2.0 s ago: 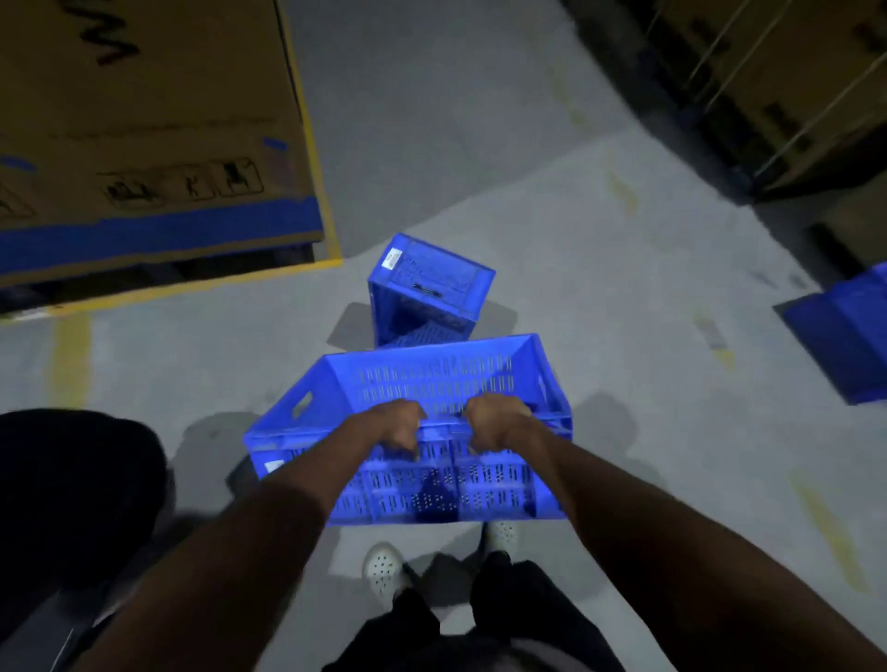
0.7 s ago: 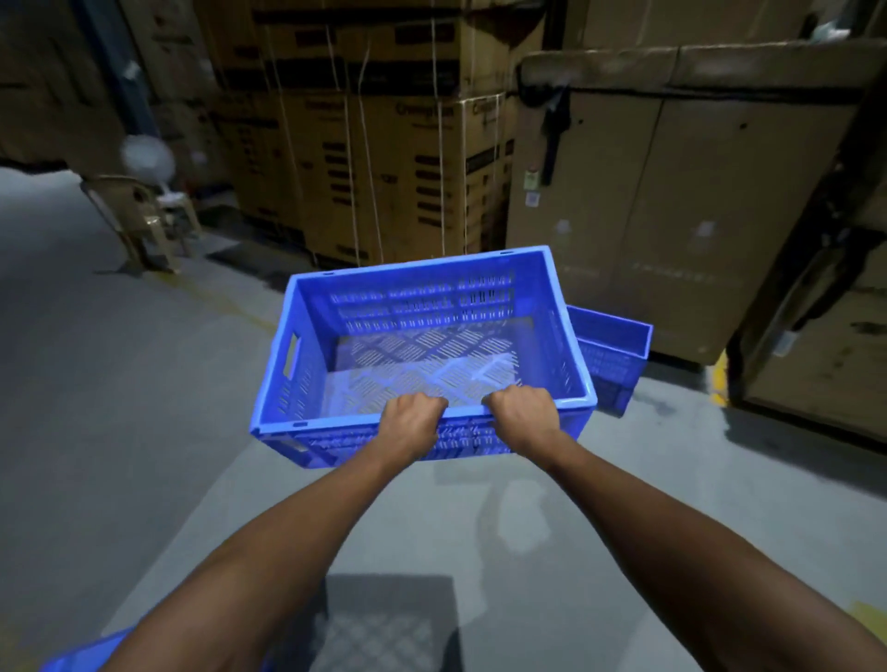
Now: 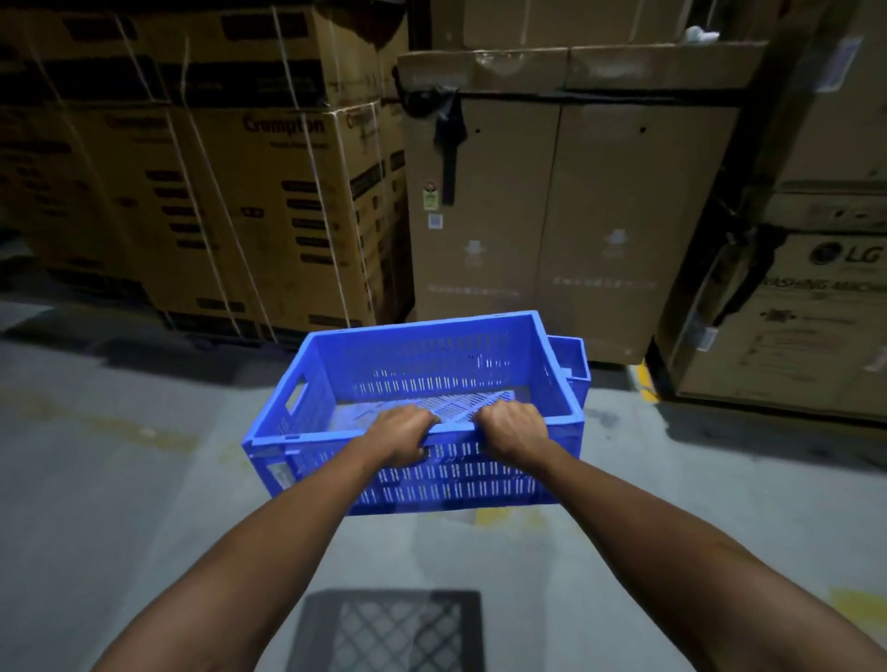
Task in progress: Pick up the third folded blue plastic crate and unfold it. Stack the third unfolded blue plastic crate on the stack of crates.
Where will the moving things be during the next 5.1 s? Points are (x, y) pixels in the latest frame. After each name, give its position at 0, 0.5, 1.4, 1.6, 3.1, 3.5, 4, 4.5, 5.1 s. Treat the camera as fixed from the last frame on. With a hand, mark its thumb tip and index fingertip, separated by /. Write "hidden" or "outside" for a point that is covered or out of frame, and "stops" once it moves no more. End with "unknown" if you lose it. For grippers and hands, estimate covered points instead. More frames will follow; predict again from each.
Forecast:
blue plastic crate: (419, 410) (467, 306) (487, 262) (475, 261) (461, 332) (485, 338) (513, 342) (527, 344) (530, 345)
left hand: (427, 447)/(431, 435) (492, 331)/(493, 327) (493, 270)/(499, 268) (475, 264)/(482, 263) (463, 337)/(468, 337) (488, 339)/(494, 339) (517, 342)/(522, 342) (532, 344)/(538, 344) (536, 344)/(541, 344)
right hand: (488, 432)/(482, 425) (536, 320)/(530, 322) (530, 265)/(526, 267) (513, 265)/(510, 266) (493, 339)/(490, 340) (519, 341)/(517, 343) (549, 345)/(547, 346) (565, 347)/(563, 348) (570, 346)/(567, 349)

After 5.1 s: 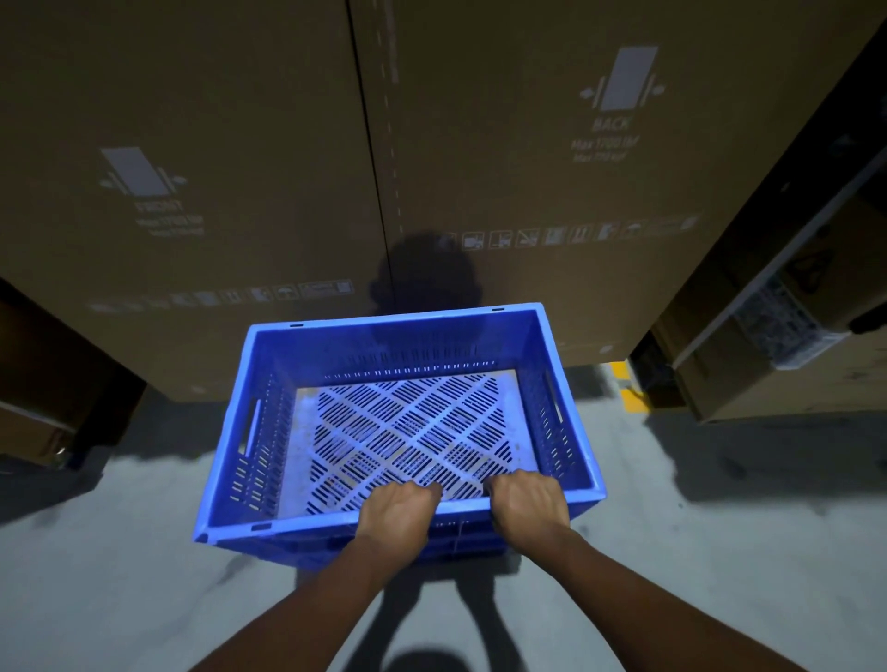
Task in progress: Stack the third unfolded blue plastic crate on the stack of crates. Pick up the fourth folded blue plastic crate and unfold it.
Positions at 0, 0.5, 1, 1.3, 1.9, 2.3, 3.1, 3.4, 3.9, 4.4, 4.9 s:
blue plastic crate: (402, 432) (412, 421) (440, 414) (442, 420) (392, 400) stops
left hand: (405, 509)/(421, 495) (433, 534)/(411, 494) (328, 559)/(312, 494) (315, 566)/(305, 478) unknown
right hand: (507, 496)/(498, 493) (496, 508)/(486, 481) (369, 563)/(364, 493) (339, 574)/(356, 476) outside/(185, 380) unknown

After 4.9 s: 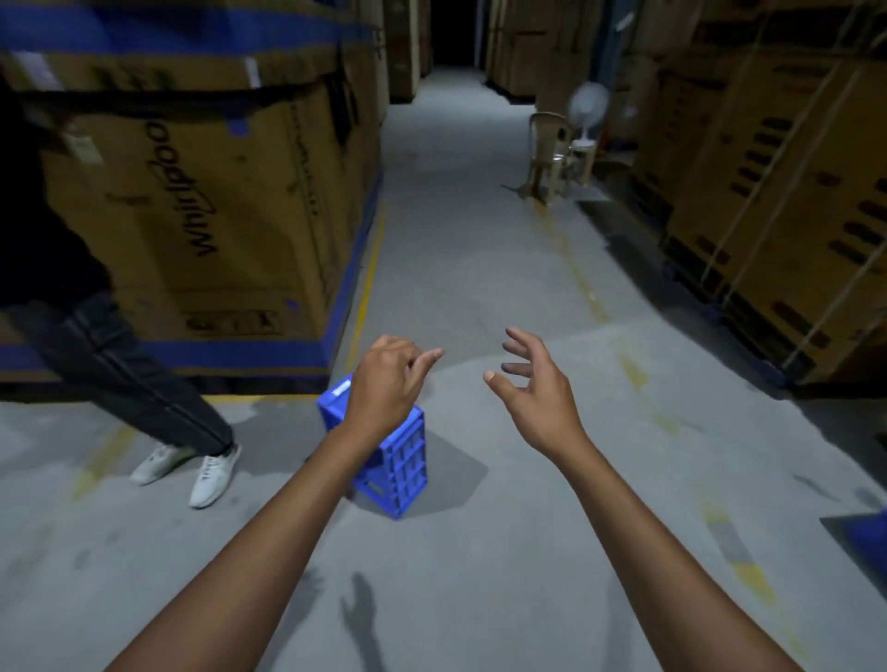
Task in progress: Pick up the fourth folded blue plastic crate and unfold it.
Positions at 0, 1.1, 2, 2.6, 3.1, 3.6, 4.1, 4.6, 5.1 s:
blue plastic crate with white label: (384, 454) (384, 454) (374, 423) (374, 424) (368, 488) (362, 407) (375, 323) (459, 333) (590, 338)
left hand: (438, 347)/(417, 379) (343, 364)/(343, 361) (359, 449)/(367, 419) (361, 449)/(370, 419) (356, 404)/(364, 396) (368, 314)/(376, 318) (384, 270)/(377, 262) (475, 262)/(463, 258) (602, 251)/(601, 247)
right hand: (488, 372)/(509, 329) (387, 365)/(400, 345) (366, 448)/(380, 415) (377, 448)/(380, 418) (367, 392)/(369, 390) (346, 323)/(353, 318) (377, 249)/(376, 253) (503, 232)/(501, 238) (703, 251)/(710, 287)

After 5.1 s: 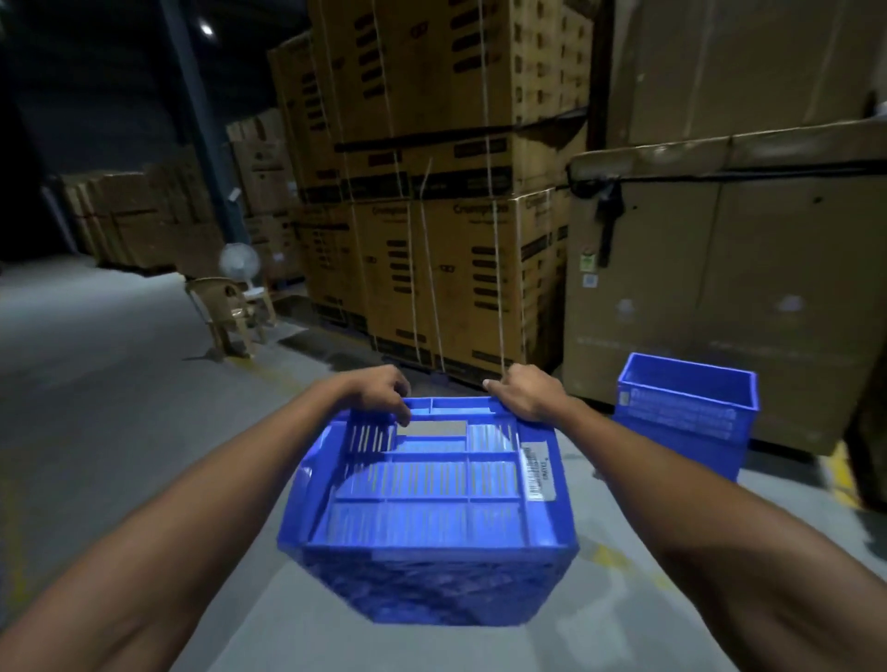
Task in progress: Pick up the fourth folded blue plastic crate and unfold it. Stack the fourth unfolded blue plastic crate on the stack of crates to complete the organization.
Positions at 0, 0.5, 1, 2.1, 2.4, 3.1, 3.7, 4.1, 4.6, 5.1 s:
blue plastic crate with white label: (432, 502) (505, 420) (535, 349) (641, 298) (648, 303) (606, 272) (608, 309) (600, 330) (611, 329) (646, 336)
left hand: (402, 422)/(396, 418) (514, 306)/(510, 340) (523, 260)/(517, 283) (655, 286)/(635, 281) (664, 293)/(656, 290) (610, 291)/(612, 288) (606, 331)/(608, 332) (598, 350)/(602, 352) (610, 349)/(613, 351) (646, 354)/(649, 357)
right hand: (482, 380)/(504, 404) (518, 294)/(524, 321) (568, 289)/(578, 312) (655, 248)/(665, 261) (661, 275)/(684, 279) (640, 285)/(640, 282) (637, 328)/(634, 331) (628, 346)/(626, 348) (643, 350)/(640, 352) (680, 360)/(679, 360)

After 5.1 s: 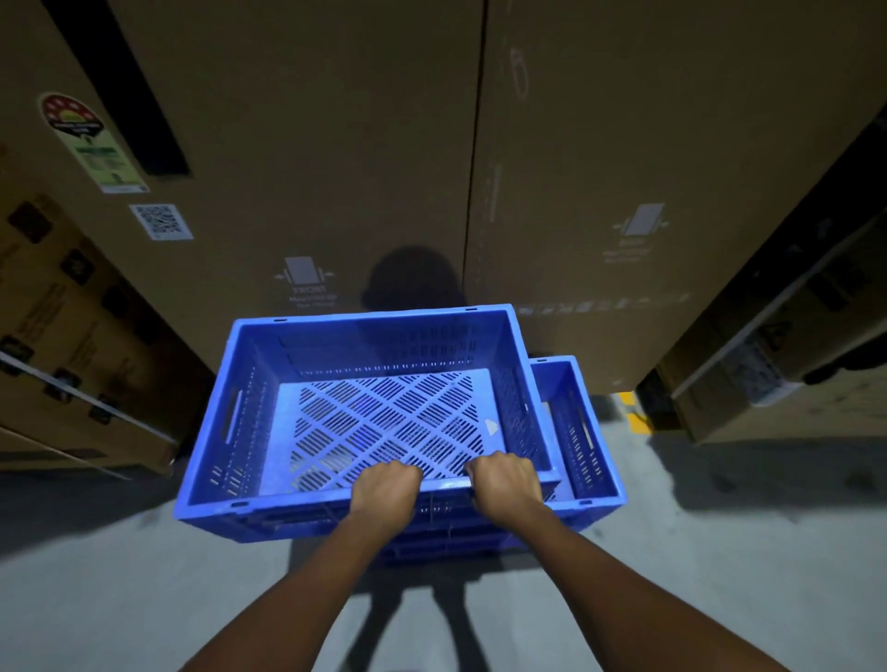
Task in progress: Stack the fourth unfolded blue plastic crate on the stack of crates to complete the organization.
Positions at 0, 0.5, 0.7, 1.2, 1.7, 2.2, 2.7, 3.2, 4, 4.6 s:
blue plastic crate with white label: (377, 418) (459, 411) (477, 407) (484, 405) (485, 407) (495, 413) (493, 416) (493, 418) (597, 577) (597, 577)
left hand: (393, 493)/(402, 489) (476, 482)/(485, 481) (501, 477)/(509, 476) (508, 474)/(515, 471) (510, 475)/(519, 472) (526, 480)/(532, 474) (543, 484)/(530, 473) (541, 488)/(530, 468) outside/(716, 636) unknown
right hand: (482, 486)/(478, 482) (566, 475)/(561, 470) (589, 474)/(583, 469) (591, 469)/(584, 464) (594, 470)/(584, 466) (608, 474)/(594, 465) (600, 472)/(595, 465) (599, 475)/(589, 456) outside unknown

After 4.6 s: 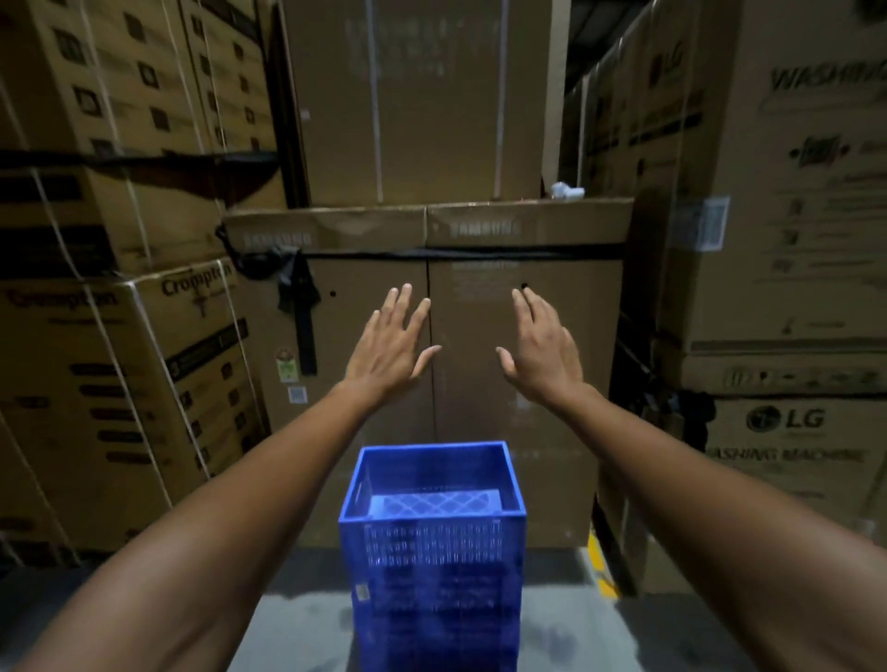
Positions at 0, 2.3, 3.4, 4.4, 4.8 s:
blue plastic crate with white label: (434, 502) (434, 502) (434, 502) (434, 502) (433, 473)
left hand: (437, 344)/(420, 297) (463, 159)/(445, 101) (423, 186)/(407, 132) (445, 495)/(435, 477) (439, 507)/(423, 527)

